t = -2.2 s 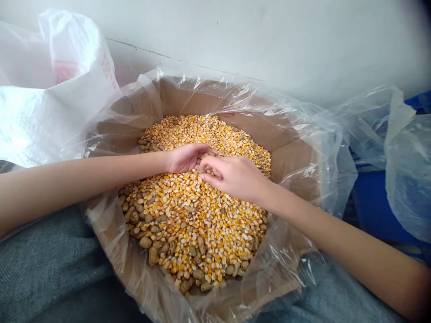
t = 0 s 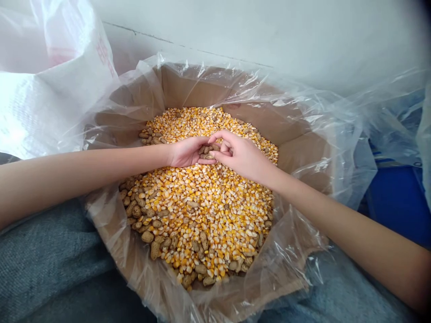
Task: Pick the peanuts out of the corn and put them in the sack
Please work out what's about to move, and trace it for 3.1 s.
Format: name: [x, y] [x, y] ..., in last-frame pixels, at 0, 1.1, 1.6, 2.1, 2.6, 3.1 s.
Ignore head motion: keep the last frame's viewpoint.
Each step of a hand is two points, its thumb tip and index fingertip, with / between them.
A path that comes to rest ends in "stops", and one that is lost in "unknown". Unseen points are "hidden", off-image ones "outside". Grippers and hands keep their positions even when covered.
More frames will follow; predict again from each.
single peanut in shell: hidden hidden hidden [223, 175] [213, 146] hidden
right hand: [216, 153]/[211, 146] [241, 180]/[238, 183] [222, 188]/[221, 186] [229, 177]/[227, 173] [222, 151]/[218, 144] [241, 209]/[244, 203]

